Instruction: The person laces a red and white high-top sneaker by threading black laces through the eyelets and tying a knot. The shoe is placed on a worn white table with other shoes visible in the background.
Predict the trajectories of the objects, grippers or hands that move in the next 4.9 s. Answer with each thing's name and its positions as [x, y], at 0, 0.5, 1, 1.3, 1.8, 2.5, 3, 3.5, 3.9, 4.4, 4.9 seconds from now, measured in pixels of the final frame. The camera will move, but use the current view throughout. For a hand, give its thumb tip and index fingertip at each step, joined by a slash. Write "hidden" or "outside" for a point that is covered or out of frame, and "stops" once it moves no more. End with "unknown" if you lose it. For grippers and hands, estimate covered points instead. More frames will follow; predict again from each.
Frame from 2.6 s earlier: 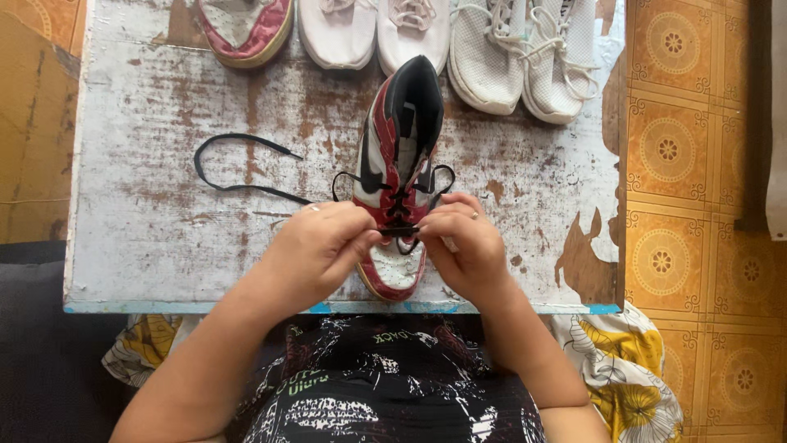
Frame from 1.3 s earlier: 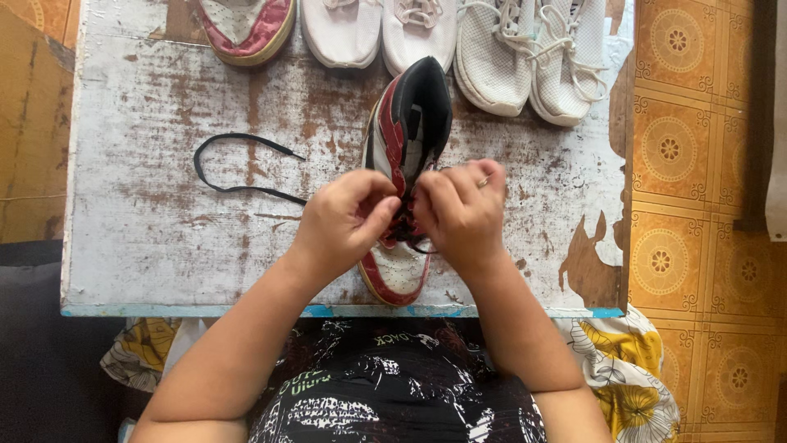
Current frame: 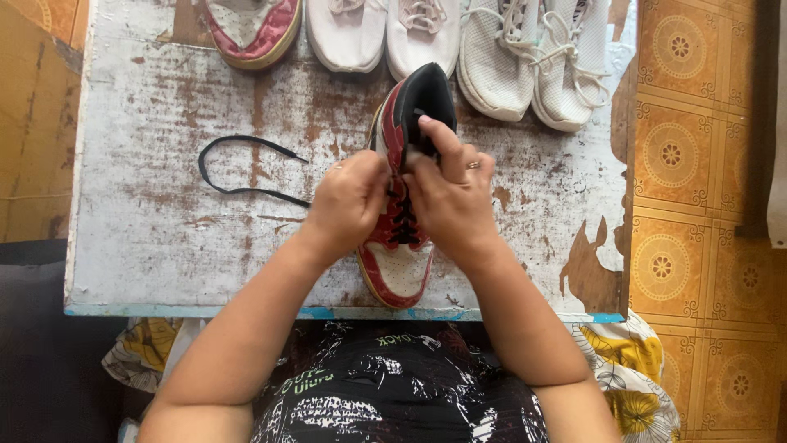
red and white high-top sneaker: [401, 187] [401, 182] [403, 181] [404, 179] [404, 186] [402, 176] [397, 192] [399, 204] [392, 202] [391, 207] [393, 209]
black shoelace: [402, 214] [393, 202] [399, 203] [402, 202] [398, 210] [398, 203] [388, 213] [394, 227] [392, 225] [390, 229] [389, 232]
left hand: [375, 173]/[374, 178] [75, 135]/[51, 136] [368, 190]/[367, 168] [385, 182]/[385, 166] [386, 185]/[385, 175] [384, 177]/[390, 171] [382, 185]/[380, 191] [365, 197]/[358, 200] [356, 172]/[368, 175] [367, 222]/[365, 208] [239, 194]/[244, 192]
right hand: [415, 175]/[410, 160] [457, 170]/[435, 145] [433, 186]/[432, 178] [421, 190]/[427, 184] [417, 196]/[416, 184] [409, 172]/[407, 162] [402, 191]/[400, 187] [436, 211]/[438, 194] [418, 212]/[404, 195] [420, 224]/[428, 205] [430, 225]/[437, 211]

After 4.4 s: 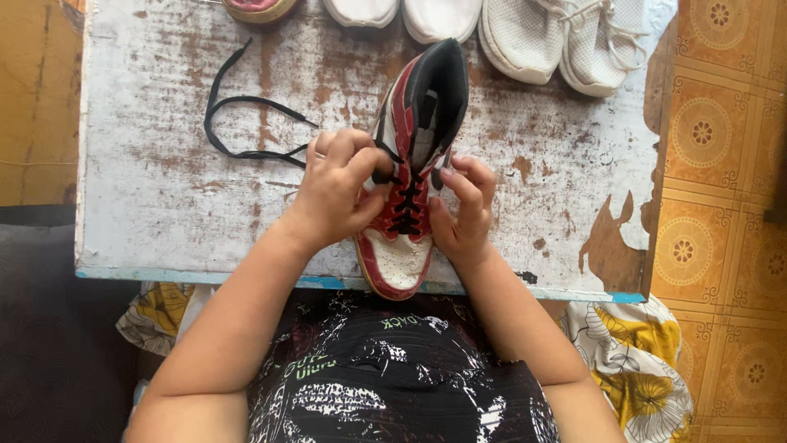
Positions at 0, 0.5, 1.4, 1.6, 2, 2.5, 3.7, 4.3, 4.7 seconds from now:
black shoelace: [403, 197] [403, 198] [408, 194] [406, 198] [401, 207] [405, 204] [419, 203] stops
left hand: [379, 188]/[377, 173] [244, 150]/[250, 148] [278, 197]/[292, 191] [382, 250]/[400, 240] [350, 217]/[356, 205] [381, 203]/[389, 200] [418, 179]/[417, 180] [414, 180]/[419, 178] [418, 173]/[427, 167]
right hand: [435, 193]/[445, 172] [446, 195]/[454, 178] [438, 196]/[442, 193] [392, 241]/[411, 241] [399, 231]/[411, 238] [422, 190]/[420, 171] [433, 174]/[443, 161] stops

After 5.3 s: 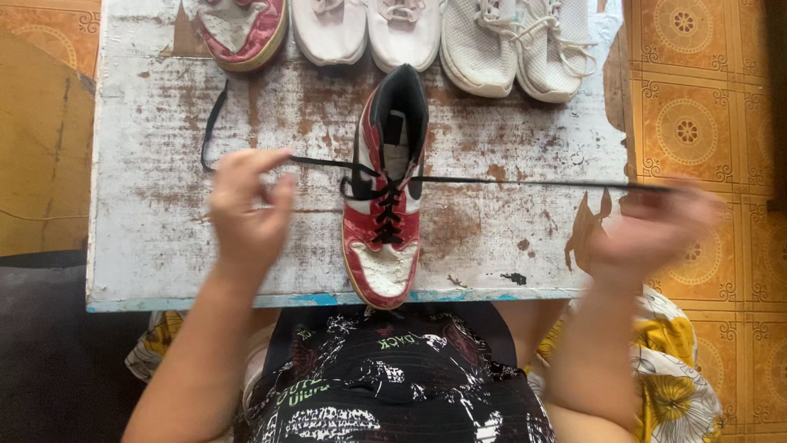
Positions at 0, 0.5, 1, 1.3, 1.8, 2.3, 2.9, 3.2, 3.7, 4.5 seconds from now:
left hand: [294, 170]/[294, 154] [307, 186]/[307, 172] [393, 200]/[392, 180] [396, 194]/[387, 193] [350, 191]/[363, 181] [388, 197]/[390, 177] [394, 192]/[396, 179] [395, 193]/[396, 177] [353, 191]/[356, 178] [362, 181]/[358, 181]
right hand: [678, 205]/[675, 189] [741, 206]/[751, 199] [416, 189]/[422, 180] [419, 186]/[421, 183] [425, 181]/[422, 180] [416, 183]/[422, 178] [431, 177]/[430, 178] [418, 176]/[424, 175] [431, 170]/[428, 170] [420, 178]/[425, 180]

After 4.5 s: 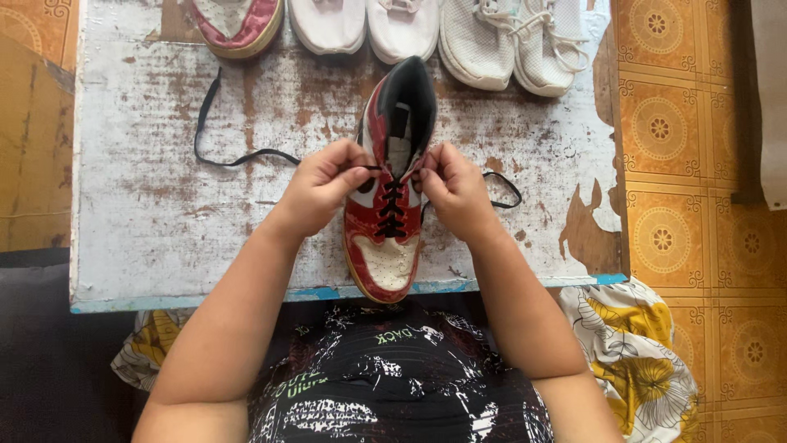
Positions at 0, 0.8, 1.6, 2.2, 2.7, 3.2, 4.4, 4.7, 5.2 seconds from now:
left hand: [368, 173]/[364, 173] [405, 262]/[421, 269] [369, 259]/[380, 265] [360, 238]/[356, 220] [349, 246]/[346, 238] [378, 237]/[372, 218] [385, 172]/[370, 144] [385, 169]/[376, 150] [359, 157]/[363, 158]
right hand: [424, 171]/[428, 174] [523, 199]/[522, 178] [524, 185]/[533, 145] [460, 195]/[460, 170] [399, 236]/[400, 218] [390, 248]/[399, 238] [411, 160]/[415, 158] [408, 160]/[409, 156] [412, 152]/[409, 138]

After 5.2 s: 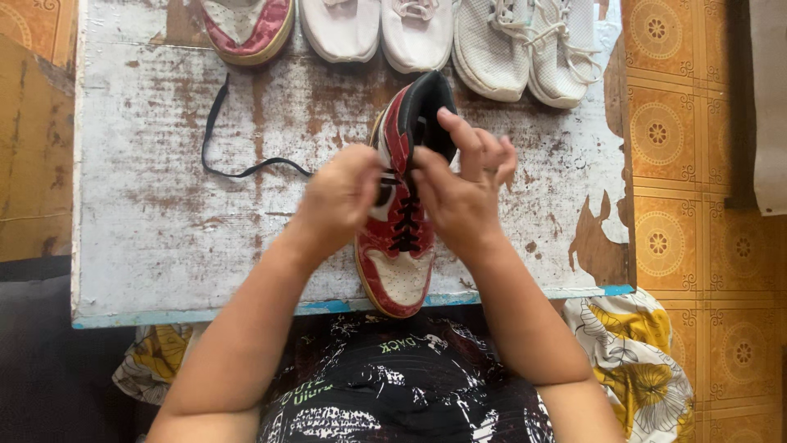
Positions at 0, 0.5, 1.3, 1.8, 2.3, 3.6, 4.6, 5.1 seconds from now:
left hand: [364, 171]/[369, 172] [69, 126]/[69, 124] [391, 173]/[382, 167] [384, 167]/[383, 169] [376, 159]/[376, 164] outside [378, 260]/[388, 248] [400, 223]/[414, 216]
right hand: [419, 167]/[417, 154] [454, 163]/[449, 121] [413, 173]/[419, 162] [407, 170]/[412, 163] [443, 167]/[437, 144] [442, 172]/[446, 139] [387, 243]/[397, 239] [446, 185]/[437, 167]

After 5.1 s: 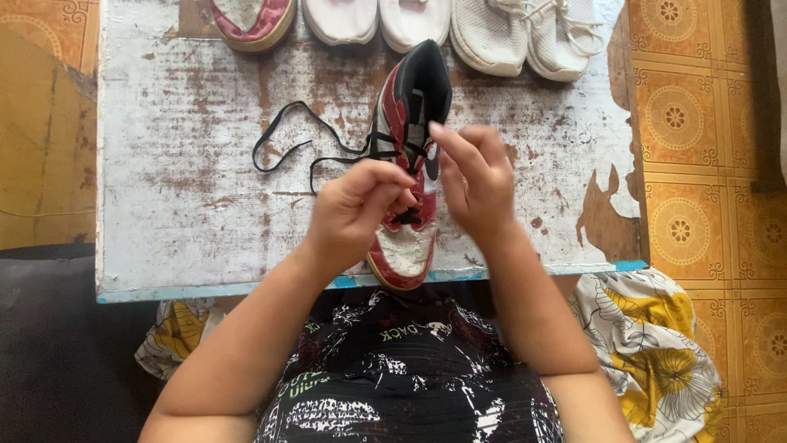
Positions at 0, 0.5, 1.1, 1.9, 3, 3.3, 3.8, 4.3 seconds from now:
red and white high-top sneaker: [408, 166] [415, 164] [412, 163] [408, 162] [402, 167] [402, 167] [406, 166] [400, 192]
black shoelace: [411, 182] [419, 187] [418, 188] [416, 185] [401, 182] [408, 184] [413, 185] [398, 207]
left hand: [397, 190]/[409, 182] [415, 157]/[419, 144] [415, 151]/[423, 136] [415, 148]/[425, 135] [258, 173]/[245, 159] [373, 166]/[371, 146] [412, 163]/[413, 159] [356, 191]/[359, 174]
right hand: [442, 157]/[431, 136] [445, 144]/[440, 136] [442, 146]/[455, 127] [438, 142]/[443, 138] outside [494, 161]/[497, 151] [446, 155]/[444, 157] [444, 169]/[442, 168]

